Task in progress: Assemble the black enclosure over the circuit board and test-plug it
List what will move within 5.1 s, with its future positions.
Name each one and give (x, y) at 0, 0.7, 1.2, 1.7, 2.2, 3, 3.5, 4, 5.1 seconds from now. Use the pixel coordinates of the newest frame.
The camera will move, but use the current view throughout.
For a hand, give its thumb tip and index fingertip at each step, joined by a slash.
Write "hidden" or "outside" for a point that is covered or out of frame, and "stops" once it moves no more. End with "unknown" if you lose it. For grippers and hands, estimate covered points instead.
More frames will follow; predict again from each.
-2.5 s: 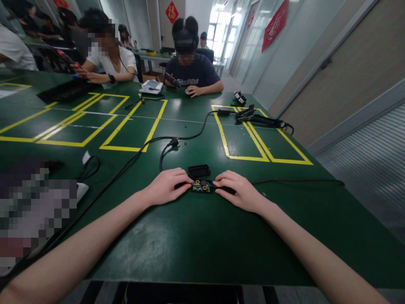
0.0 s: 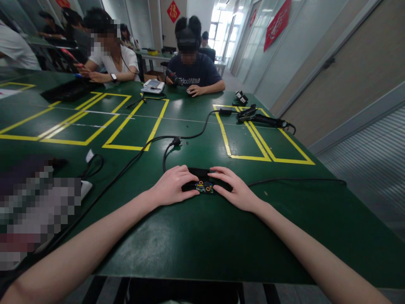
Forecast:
black enclosure top cover: (201, 173) (207, 174) (207, 176) (207, 177) (206, 181) (206, 182) (205, 182) (205, 182) (208, 185)
left hand: (198, 192)/(198, 183) (199, 192)/(199, 185) (198, 191)/(195, 184) (197, 185)/(194, 185) (196, 185)/(190, 185) (196, 193)/(191, 183) (196, 192)/(197, 179) (196, 192)/(198, 182) (202, 190)/(201, 181)
right hand: (215, 186)/(206, 177) (218, 181)/(216, 180) (220, 181)/(217, 185) (221, 182)/(218, 188) (220, 190)/(221, 193) (215, 192)/(223, 190) (215, 192)/(214, 183) (213, 195)/(206, 178) (210, 192)/(207, 182)

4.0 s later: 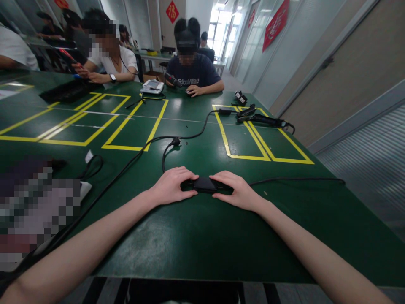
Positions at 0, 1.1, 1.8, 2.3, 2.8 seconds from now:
left hand: (196, 192)/(198, 182) (202, 190)/(201, 181) (205, 194)/(210, 180) (209, 192)/(208, 178) (208, 192)/(200, 186)
right hand: (213, 195)/(206, 178) (210, 192)/(207, 182) (210, 192)/(206, 184) (213, 192)/(206, 190) (213, 193)/(212, 189)

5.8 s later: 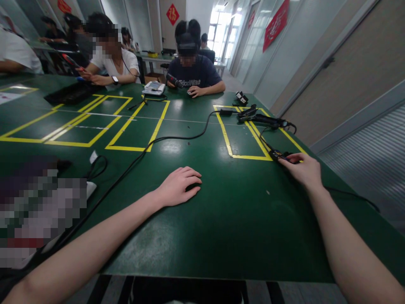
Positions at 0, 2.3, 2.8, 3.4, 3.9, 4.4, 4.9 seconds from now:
green circuit board with black power cord: hidden (281, 160) (243, 171) (219, 179) (206, 200) (206, 193) (202, 186)
black enclosure top cover: (283, 157) (273, 161) (235, 165) (214, 167) (204, 184) (199, 171) (199, 171)
black enclosure bottom shell: hidden (287, 160) (241, 176) (211, 185) (208, 208) stops
left hand: (199, 188)/(201, 187) (199, 188)/(201, 187) (198, 188)/(201, 187) (200, 186)/(202, 178) (201, 208)/(196, 196) (201, 208)/(198, 189) (197, 189)/(198, 183)
right hand: (278, 160)/(287, 161) (241, 214)/(236, 220) unknown

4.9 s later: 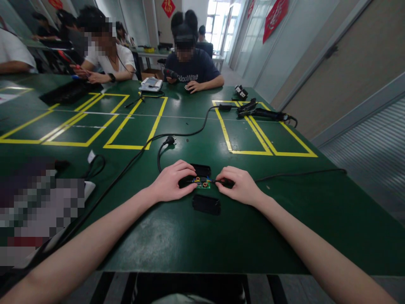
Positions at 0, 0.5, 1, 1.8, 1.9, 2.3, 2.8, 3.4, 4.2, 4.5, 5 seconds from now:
black enclosure bottom shell: (206, 204) (203, 201) (202, 194) (202, 194) (202, 194) (201, 186) stops
left hand: (196, 186)/(197, 180) (190, 181)/(190, 181) (190, 177)/(190, 177) (186, 187)/(184, 189) (186, 188)/(184, 190) (186, 183)/(184, 184) (189, 180)/(189, 183) (189, 180)/(194, 173) (189, 180)/(197, 177) (190, 173)/(188, 168) (191, 172)/(192, 167)
right hand: (218, 183)/(218, 185) (210, 209)/(213, 198) (219, 181)/(218, 182) (223, 189)/(223, 190) (223, 190)/(223, 191) (219, 184)/(220, 185) (214, 180)/(216, 187) (214, 178)/(205, 170) (212, 175)/(213, 164) (212, 175)/(212, 162) (212, 175)/(210, 164)

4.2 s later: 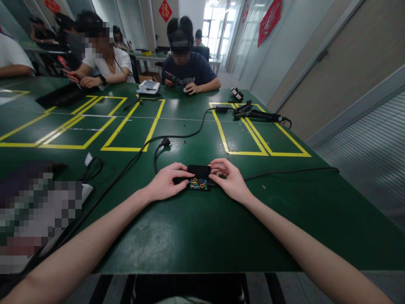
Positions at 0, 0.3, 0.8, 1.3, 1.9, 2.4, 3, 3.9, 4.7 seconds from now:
black enclosure top cover: (199, 171) (198, 171) (199, 172) (199, 173) (200, 175) (199, 182) stops
left hand: (187, 181)/(194, 178) (188, 174)/(186, 170) (188, 173)/(189, 169) (188, 174)/(190, 169) (185, 175)/(189, 173) (186, 176)/(190, 178) (195, 188)/(199, 178) (201, 191)/(197, 185) (199, 187)/(191, 185)
right hand: (209, 176)/(210, 165) (209, 176)/(210, 163) (209, 176)/(207, 165) (210, 174)/(207, 168) (210, 174)/(207, 174) (210, 180)/(207, 181) (206, 186)/(200, 180) (202, 192)/(206, 186) (203, 189)/(199, 179)

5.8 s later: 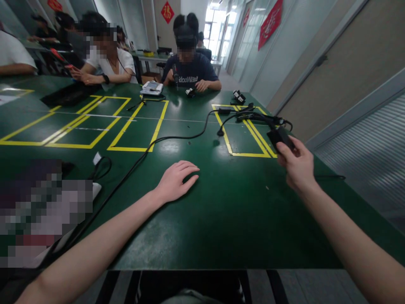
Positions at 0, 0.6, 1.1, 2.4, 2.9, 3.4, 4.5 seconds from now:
green circuit board with black power cord: (204, 184) (204, 184) (204, 184) (295, 157) (241, 176) (208, 187) (199, 184)
black enclosure top cover: (280, 139) (290, 157) (294, 155) (286, 161) (252, 166) (206, 173) (200, 172)
black enclosure bottom shell: (278, 144) (288, 161) (287, 163) (307, 161) (261, 179) (205, 200) (202, 198)
left hand: (196, 176)/(200, 172) (196, 179)/(199, 180) (197, 180)/(199, 180) (197, 181)/(199, 183) (197, 181)/(198, 183) (204, 193)/(203, 181) (203, 192)/(201, 177)
right hand: (280, 142)/(283, 137) (284, 160)/(292, 159) (301, 156)/(300, 158) (298, 158)/(302, 155) unknown

